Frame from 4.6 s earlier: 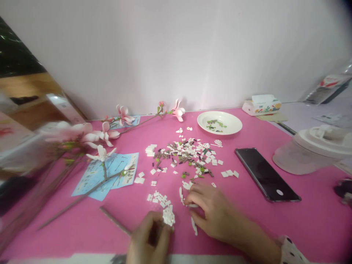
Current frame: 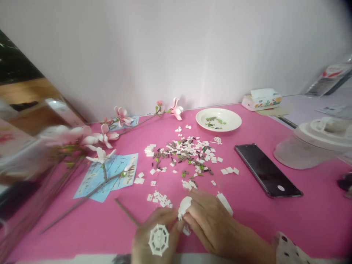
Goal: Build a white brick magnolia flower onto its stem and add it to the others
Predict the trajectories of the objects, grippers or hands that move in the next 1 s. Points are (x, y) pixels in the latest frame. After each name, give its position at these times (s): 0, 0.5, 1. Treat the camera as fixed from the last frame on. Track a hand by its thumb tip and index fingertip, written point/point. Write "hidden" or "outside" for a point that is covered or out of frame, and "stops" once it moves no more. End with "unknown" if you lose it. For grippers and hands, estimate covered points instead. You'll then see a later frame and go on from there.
brown stem with white octagonal flower base: (158, 239) (157, 237) (170, 217)
left hand: (179, 218)/(183, 215) (179, 216)/(182, 213) (171, 216)/(170, 207)
right hand: (189, 212)/(187, 224) (186, 208)/(187, 223) (193, 200)/(185, 207)

